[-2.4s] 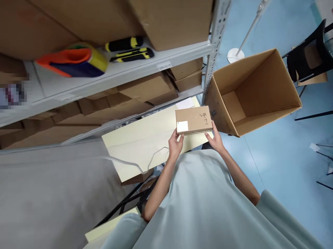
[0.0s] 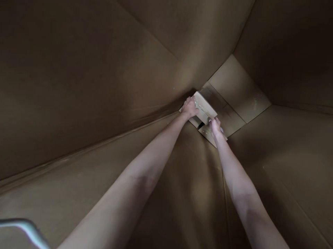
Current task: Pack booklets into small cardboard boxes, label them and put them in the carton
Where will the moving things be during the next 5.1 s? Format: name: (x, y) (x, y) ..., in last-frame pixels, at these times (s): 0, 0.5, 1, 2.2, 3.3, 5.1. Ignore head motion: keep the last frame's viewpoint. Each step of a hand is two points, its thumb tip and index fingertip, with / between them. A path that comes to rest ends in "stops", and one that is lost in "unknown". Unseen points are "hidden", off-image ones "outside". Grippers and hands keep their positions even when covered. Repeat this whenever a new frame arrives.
left hand: (198, 110)/(196, 97) (204, 130)/(202, 123) outside outside outside outside
right hand: (210, 116)/(209, 114) (206, 122)/(206, 123) unknown

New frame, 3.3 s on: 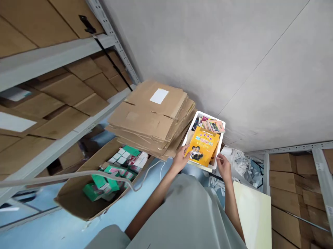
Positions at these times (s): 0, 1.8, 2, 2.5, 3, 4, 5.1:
pink booklet: (215, 126) (216, 126) (216, 127) (217, 123) (240, 159) outside outside
left hand: (192, 151)/(190, 146) (211, 125)/(209, 120) (210, 125)/(210, 123) (213, 118)/(216, 116) (231, 159)/(227, 155) outside outside

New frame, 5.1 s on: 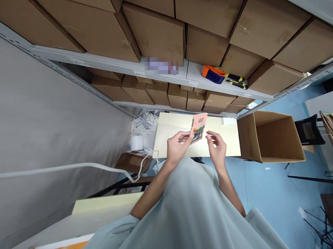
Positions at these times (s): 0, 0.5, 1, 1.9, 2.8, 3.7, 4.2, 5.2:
pink booklet: (198, 128) (203, 135) (204, 132) (209, 133) (204, 133) (202, 135) (201, 133) (198, 135)
left hand: (195, 135)/(192, 134) (192, 137)/(190, 129) (197, 136)/(196, 137) (200, 133)/(198, 131) (195, 136)/(192, 132) (193, 135)/(192, 136) (194, 137)/(190, 131) (190, 135)/(188, 130)
right hand: (207, 135)/(206, 132) (207, 139)/(205, 137) (211, 135)/(211, 131) (217, 134)/(213, 132) (212, 135)/(211, 130) (211, 135)/(208, 136) (209, 137)/(208, 135) (205, 137)/(204, 134)

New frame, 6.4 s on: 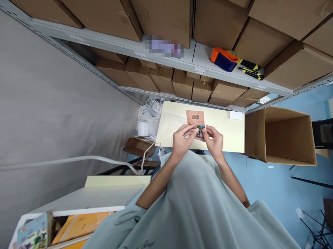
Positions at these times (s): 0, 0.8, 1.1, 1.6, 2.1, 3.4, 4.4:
pink booklet: (196, 124) (203, 129) (203, 134) (192, 128) (170, 111) stops
translucent white foam wrap sheet: (174, 122) (174, 122) (174, 122) (174, 122) (174, 122) (171, 133) (220, 132)
left hand: (198, 129)/(196, 125) (192, 131)/(192, 129) (192, 133)/(193, 132) (184, 134)/(186, 126) (162, 116)/(163, 113) (152, 138)/(155, 136) (182, 141)/(181, 133)
right hand: (202, 130)/(201, 127) (210, 132)/(209, 130) (211, 133)/(209, 131) (198, 132)/(197, 128) (172, 116)/(173, 115) unknown

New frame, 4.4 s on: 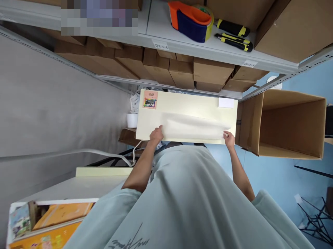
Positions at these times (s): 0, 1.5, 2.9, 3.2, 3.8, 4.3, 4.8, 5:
pink booklet: (150, 100) (149, 99) (215, 129) (215, 130) (216, 130) (216, 129) (215, 129) (210, 127)
translucent white foam wrap sheet: (194, 128) (164, 121) (193, 123) (193, 123) (193, 123) (197, 126) stops
left hand: (162, 134)/(162, 126) (145, 106)/(142, 103) (209, 132)/(210, 133) (209, 133)/(209, 134) unknown
right hand: (224, 133)/(224, 132) (157, 118)/(158, 108) (219, 133)/(218, 132) (222, 132)/(222, 132) (223, 130)/(223, 131) (220, 129)/(222, 133) (217, 129)/(219, 130) (209, 129)/(209, 127)

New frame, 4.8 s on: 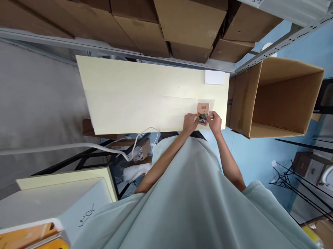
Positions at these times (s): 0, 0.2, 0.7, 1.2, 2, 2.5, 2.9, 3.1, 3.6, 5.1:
pink booklet: (203, 113) (196, 113) (189, 112) stops
translucent white foam wrap sheet: (178, 113) (176, 112) (170, 111) (169, 110) (180, 110) stops
yellow and black utility knife: hidden hidden hidden hidden outside outside (197, 114) (191, 122) (184, 106) (182, 129)
left hand: (197, 118)/(199, 115) (194, 115)/(196, 114) (180, 114)/(182, 114) (181, 115)/(181, 112) outside (187, 46)/(194, 44) (197, 117)/(195, 121) (191, 125)/(188, 131) (177, 98)/(176, 102) (178, 99)/(175, 99)
right hand: (205, 115)/(207, 115) (195, 115)/(195, 112) (195, 116)/(197, 114) (198, 115)/(198, 114) outside (223, 1)/outside (196, 121)/(197, 113) (190, 128)/(192, 122) (183, 108)/(187, 105) (185, 135)/(185, 129)

